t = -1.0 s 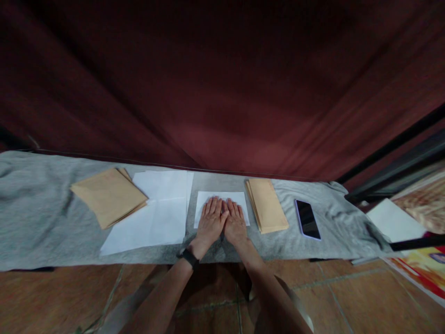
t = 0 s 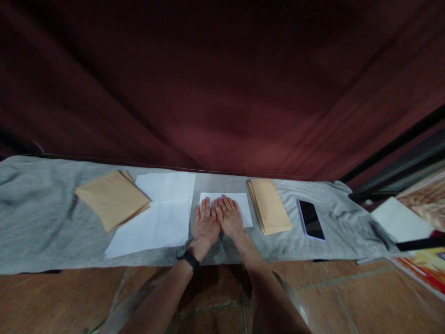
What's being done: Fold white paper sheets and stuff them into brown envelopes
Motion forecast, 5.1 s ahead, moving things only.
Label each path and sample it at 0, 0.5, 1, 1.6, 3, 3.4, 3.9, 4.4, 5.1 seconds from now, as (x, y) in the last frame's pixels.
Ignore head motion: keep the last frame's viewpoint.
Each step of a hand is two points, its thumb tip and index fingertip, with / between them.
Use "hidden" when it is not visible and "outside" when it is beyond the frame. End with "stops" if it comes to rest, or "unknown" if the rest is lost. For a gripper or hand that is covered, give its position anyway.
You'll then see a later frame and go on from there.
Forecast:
folded white paper sheet: (225, 209) (224, 210) (225, 209) (225, 210) (224, 210) (223, 210) (222, 209) (217, 191) (221, 212)
left hand: (215, 216)/(216, 203) (220, 212)/(217, 200) (221, 211)/(220, 199) (221, 219)/(223, 207) (206, 205)/(202, 192) (206, 208)/(203, 192) (209, 208)/(206, 196) (214, 209)/(210, 201) (213, 214)/(206, 200)
right hand: (219, 208)/(219, 199) (229, 205)/(232, 195) (231, 207)/(235, 196) (231, 211)/(234, 199) unknown

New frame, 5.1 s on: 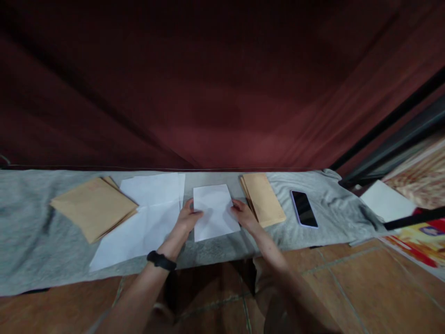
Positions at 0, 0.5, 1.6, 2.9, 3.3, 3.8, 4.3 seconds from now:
left hand: (205, 213)/(198, 199) (199, 208)/(195, 195) (229, 238)/(228, 218) (219, 235)/(226, 224) (209, 226)/(212, 223) (203, 219)/(200, 224) (204, 209)/(201, 217)
right hand: (233, 209)/(227, 204) (215, 223)/(216, 208) (233, 227)/(230, 213) (240, 236)/(230, 225) (240, 222)/(235, 223) (235, 216)/(235, 222) (235, 207)/(235, 209)

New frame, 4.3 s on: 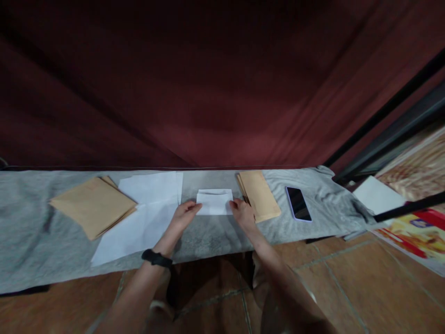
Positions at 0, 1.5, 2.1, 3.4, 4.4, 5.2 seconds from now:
left hand: (202, 205)/(199, 213) (199, 201)/(198, 203) (208, 201)/(207, 194) (222, 212)/(216, 198) (202, 208)/(200, 199) (199, 212)/(201, 208)
right hand: (232, 203)/(232, 205) (218, 202)/(219, 194) (216, 206)/(219, 195) (231, 199)/(228, 198) (232, 204)/(231, 195) (213, 216)/(213, 204)

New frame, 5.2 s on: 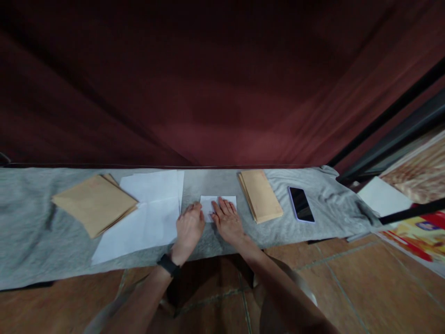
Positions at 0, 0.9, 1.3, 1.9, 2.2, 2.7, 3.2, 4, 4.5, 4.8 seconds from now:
left hand: (200, 211)/(202, 207) (213, 215)/(207, 202) (209, 216)/(203, 202) (216, 222)/(211, 206) (214, 223)/(204, 207) (226, 230)/(224, 213) (226, 232)/(228, 217) (215, 211)/(209, 198) (218, 224)/(214, 207) (211, 222)/(214, 210)
right hand: (214, 215)/(214, 203) (227, 213)/(229, 200) (229, 214)/(230, 201) (229, 218)/(230, 203) (233, 217)/(233, 203) (227, 220)/(225, 206) (232, 216)/(230, 202) (227, 214)/(232, 200) (226, 217)/(227, 202) (224, 220)/(227, 204)

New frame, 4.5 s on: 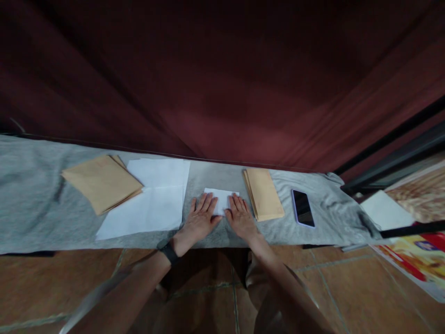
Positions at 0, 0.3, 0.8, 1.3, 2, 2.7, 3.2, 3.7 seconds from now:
folded white paper sheet: (221, 201) (219, 202) (218, 187) (221, 192) (210, 220) (214, 204) (219, 203) (211, 204)
brown envelope: (102, 183) (102, 183) (102, 183) (102, 183) (102, 183) (102, 183) (98, 180) (121, 176)
left hand: (219, 217)/(217, 200) (212, 215)/(216, 203) (205, 199)/(209, 198) (218, 203)/(217, 201) (214, 199)/(210, 200) (180, 187)/(179, 187) (118, 197)/(89, 195) (141, 184)/(125, 192)
right hand: (227, 211)/(230, 197) (225, 214)/(229, 199) (245, 193)/(242, 187) (231, 200)/(230, 201) (230, 206)/(229, 203) (238, 202)/(241, 200) (239, 202)/(240, 197) (231, 202)/(232, 193)

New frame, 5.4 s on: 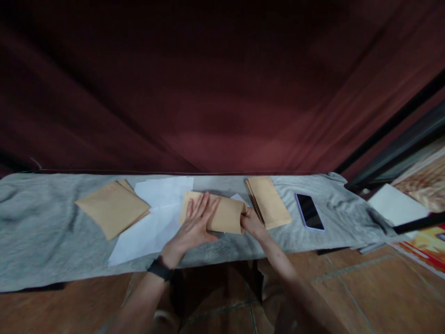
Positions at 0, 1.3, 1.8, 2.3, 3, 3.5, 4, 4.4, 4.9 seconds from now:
folded white paper sheet: (237, 198) (237, 198) (237, 198) (237, 198) (233, 213) (243, 192) (241, 204) (240, 207) (247, 206)
brown envelope: (213, 213) (221, 223) (224, 230) (210, 217) (194, 216) (190, 212) (190, 209) (197, 210) (210, 214)
left hand: (217, 231)/(213, 196) (220, 233)/(232, 210) (223, 242)/(238, 217) (203, 223)/(215, 199) (192, 231)/(195, 200) (192, 228)/(189, 196) (193, 222)/(188, 191) (199, 226)/(198, 194) (209, 229)/(210, 196)
right hand: (233, 217)/(229, 215) (243, 233)/(239, 224) unknown

